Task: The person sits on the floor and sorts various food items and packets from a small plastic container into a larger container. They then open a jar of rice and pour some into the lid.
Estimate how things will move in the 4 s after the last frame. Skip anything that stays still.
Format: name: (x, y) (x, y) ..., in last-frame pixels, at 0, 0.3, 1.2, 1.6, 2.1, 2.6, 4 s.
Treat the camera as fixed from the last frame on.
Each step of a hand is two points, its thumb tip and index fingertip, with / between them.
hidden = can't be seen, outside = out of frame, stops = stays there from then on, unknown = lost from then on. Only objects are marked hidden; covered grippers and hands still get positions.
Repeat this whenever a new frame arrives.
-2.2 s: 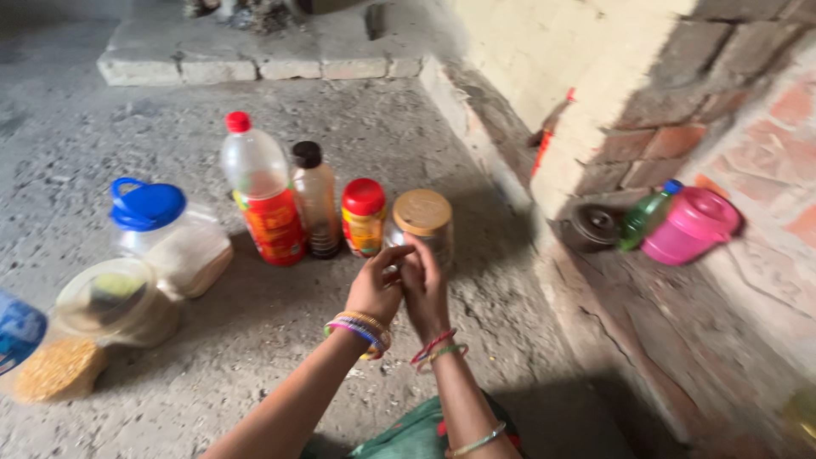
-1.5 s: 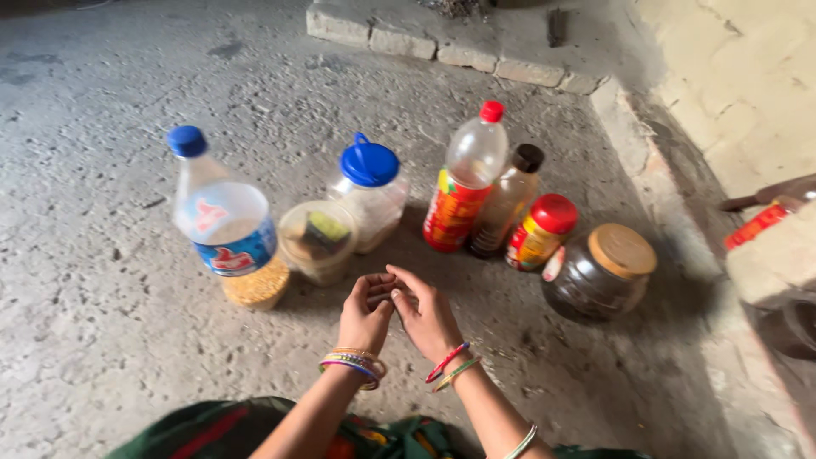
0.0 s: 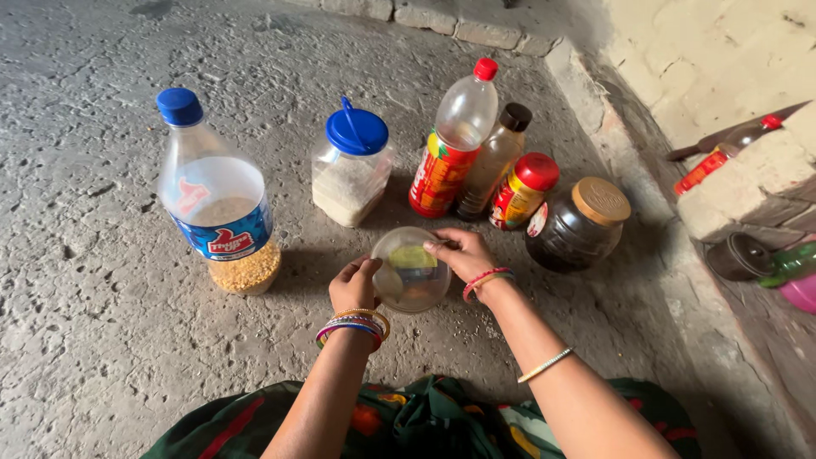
clear round plastic container: (409, 273) (423, 276) (426, 288) (433, 286) (408, 264) (422, 259) (429, 260)
clear round plastic lid: (412, 268) (432, 273) (431, 285) (437, 285) (460, 269) (502, 243) (493, 262)
black and red spice packet: hidden hidden hidden hidden (416, 262) (416, 262) (461, 242)
left hand: (374, 262)/(371, 258) (400, 303)/(398, 247) (432, 326)/(410, 250) (437, 320)/(418, 247) (430, 303)/(394, 239) (445, 291)/(405, 242) (453, 289)/(405, 220)
right hand: (427, 247)/(428, 237) (440, 251)/(430, 231) (428, 267)/(433, 241) (434, 266)/(443, 242) (474, 259)/(485, 242) (504, 250)/(516, 245) (491, 254)/(491, 243)

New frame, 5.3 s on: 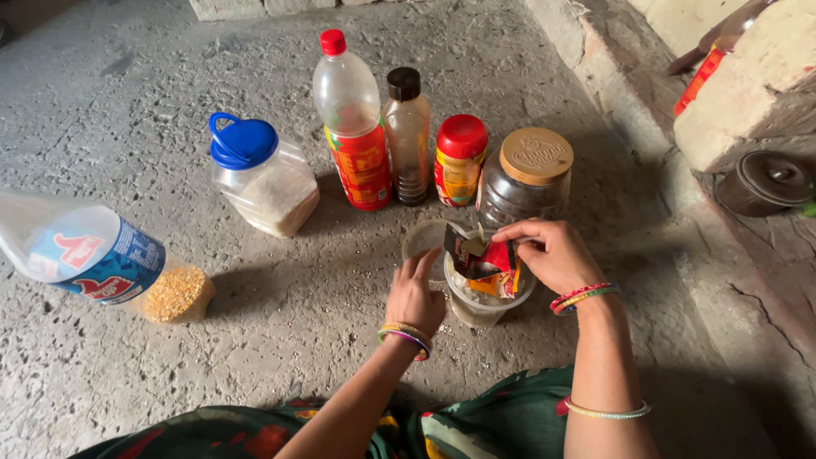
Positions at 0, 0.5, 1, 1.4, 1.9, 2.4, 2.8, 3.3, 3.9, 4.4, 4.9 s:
clear round plastic container: (486, 288) (445, 285) (445, 285) (445, 285) (445, 285) (445, 285) (445, 285) (445, 285) (374, 275) (274, 309) (274, 309)
clear round plastic lid: (431, 245) (431, 245) (431, 245) (431, 245) (431, 245) (431, 245) (282, 272) (222, 308) stops
Thums Up bottle of yellow lentils: (102, 261) (101, 259) (117, 231) (136, 161) (159, 153) (168, 159) stops
black and red spice packet: (478, 255) (478, 255) (478, 255) (478, 255) (478, 255) (478, 255) (478, 255) (478, 255) (478, 255) (478, 255) (332, 274)
left hand: (429, 292)/(438, 245) (222, 285)/(170, 298) (175, 259)/(80, 271) (178, 205)/(88, 185) (184, 213)/(100, 183) (276, 265)/(264, 227) (304, 282)/(300, 248) (307, 293)/(280, 257) (312, 323)/(310, 295) (314, 285)/(310, 254) (311, 268)/(313, 246)
right hand: (521, 247)/(498, 238) (427, 211)/(408, 201) (100, 265)/(120, 161) (99, 192)/(121, 102) (159, 179)/(164, 121) (344, 251)/(357, 221) (316, 270)/(319, 251) (508, 228)/(523, 213) (432, 235)/(426, 227) (354, 258)/(326, 239) (313, 249)/(312, 228)

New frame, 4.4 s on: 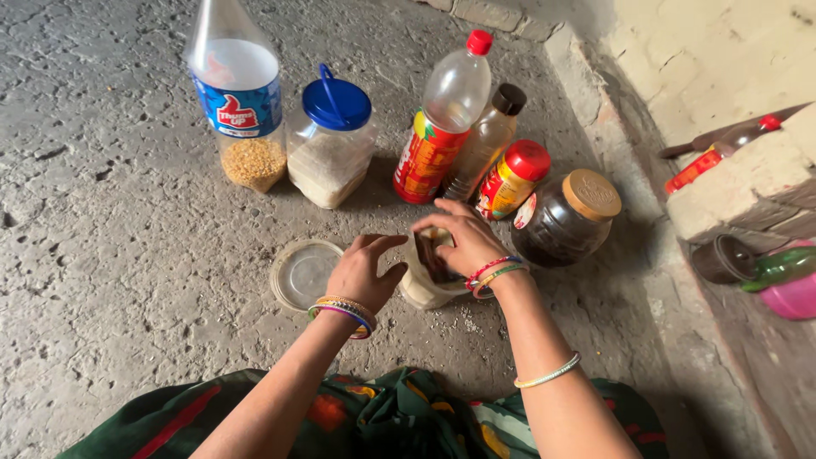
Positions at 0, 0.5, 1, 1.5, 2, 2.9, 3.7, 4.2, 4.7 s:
black and red spice packet: (432, 252) (439, 256) (411, 245) (332, 245) (312, 254) (239, 290) stops
orange spice packet: (582, 307) (582, 307) (582, 307) (582, 307) (582, 307) (418, 227) (327, 279) (271, 282) (271, 282)
small clear plastic pouch: hidden hidden hidden hidden hidden hidden hidden (423, 246) (333, 250)
left hand: (405, 268)/(404, 236) (404, 250)/(397, 229) (392, 239)/(395, 238) (306, 236)/(309, 242) (324, 242)/(302, 229) (386, 240)/(362, 206) (340, 238)/(324, 216) (375, 245)/(367, 220) (327, 222)/(326, 198)
right hand: (441, 250)/(420, 226) (412, 233)/(413, 212) (412, 242)/(398, 227) (315, 263)/(307, 252) (367, 235)/(358, 226) (430, 208)/(423, 184) (412, 236)/(405, 219) (441, 237)/(437, 230) (354, 233)/(345, 224)

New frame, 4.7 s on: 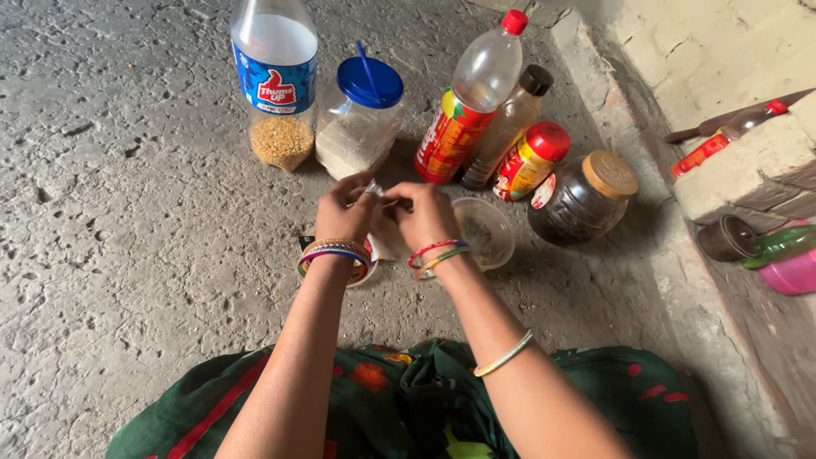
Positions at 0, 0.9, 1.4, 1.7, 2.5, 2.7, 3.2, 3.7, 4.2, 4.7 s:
clear round plastic container: (474, 237) (474, 237) (474, 237) (474, 237) (474, 237) (474, 237) (475, 244) (464, 239) (454, 239) (454, 239)
small clear plastic pouch: (380, 219) (325, 225) stops
small knotted clear spice bag: hidden (461, 228) (426, 191) (386, 214) hidden hidden hidden (370, 247) stops
large knotted bag of brown spices: hidden hidden hidden hidden (449, 264) (449, 264) (470, 240) (459, 220) (417, 170) (376, 186)
left hand: (368, 194)/(364, 172) (387, 212)/(382, 191) (391, 197)/(386, 180) (356, 210)/(357, 178) (385, 213)/(381, 190) (386, 211)/(382, 188) (385, 206)/(383, 182) (456, 253)/(441, 189) (403, 185)/(395, 143) (371, 198)/(369, 160)
right hand: (394, 205)/(385, 196) (462, 233)/(468, 216) (437, 187)/(438, 166) (398, 205)/(393, 186) (463, 256)/(456, 248) (461, 256)/(456, 251) (487, 219)/(491, 204) (498, 173)/(501, 156) (462, 95)/(465, 76) (399, 147)/(397, 142)

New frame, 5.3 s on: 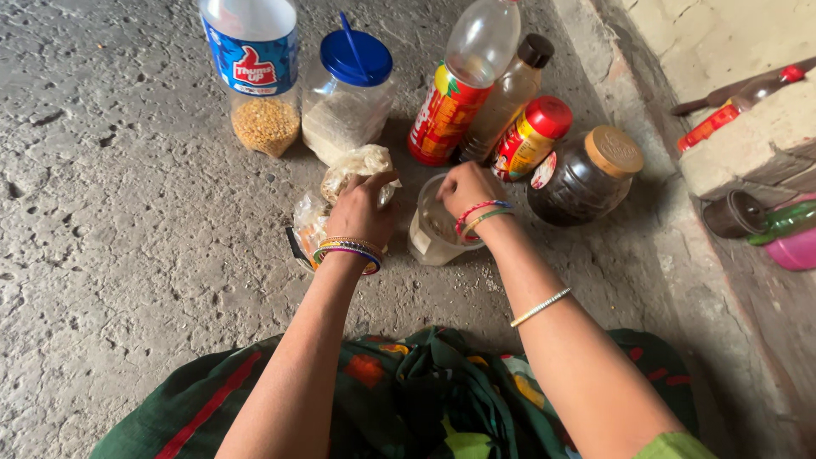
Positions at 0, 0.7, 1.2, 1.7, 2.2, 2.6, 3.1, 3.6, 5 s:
clear round plastic container: (447, 224) (447, 224) (465, 225) (463, 235) (445, 245) (450, 236) (466, 193) (475, 233) (448, 215)
small knotted bag of beige powder: (437, 232) (442, 236) (445, 238) (466, 193) (372, 188) (371, 199) stops
left hand: (395, 203)/(394, 174) (438, 228)/(442, 198) (438, 231)/(443, 202) (432, 211)/(437, 176) (358, 177)/(356, 152) (359, 201)/(352, 167) (441, 181)/(422, 138) (457, 232)/(448, 188) (352, 208)/(348, 163)
right hand: (444, 190)/(439, 191) (436, 233)/(436, 227) (452, 240)/(448, 240) (477, 147)/(474, 136) (380, 138)/(379, 128) (437, 248)/(445, 210) (511, 186)/(502, 186) (499, 221)/(495, 216) (386, 192)/(382, 159)

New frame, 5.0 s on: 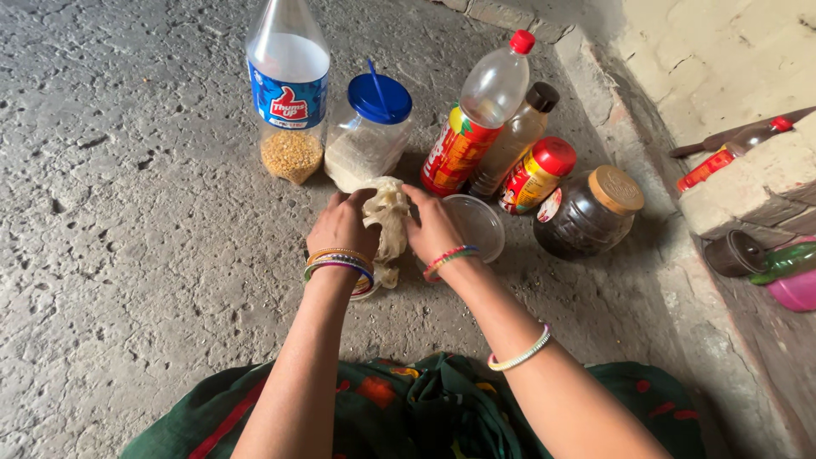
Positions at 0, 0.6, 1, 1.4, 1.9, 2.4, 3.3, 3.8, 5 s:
large knotted bag of brown spices: (380, 194) (380, 194) (380, 194) (380, 194) (380, 194) (394, 198) (390, 196) (432, 187) (473, 215)
small knotted bag of beige powder: (389, 226) (394, 234) (407, 210) (474, 177) (472, 233) (467, 238) (454, 250) (454, 250) hidden
left hand: (374, 230)/(372, 190) (382, 229)/(385, 208) (381, 208)/(387, 183) (439, 218)/(452, 173) (461, 247)/(473, 211) (397, 198)/(397, 171) (387, 202)/(365, 178) (426, 195)/(415, 168) (410, 209)/(416, 187)
right hand: (405, 217)/(402, 187) (401, 227)/(401, 202) (414, 196)/(410, 176) (483, 162)/(489, 138) (480, 214)/(478, 201) (401, 175)/(393, 174) (378, 187)/(381, 152) (425, 169)/(425, 146) (489, 205)/(494, 179)

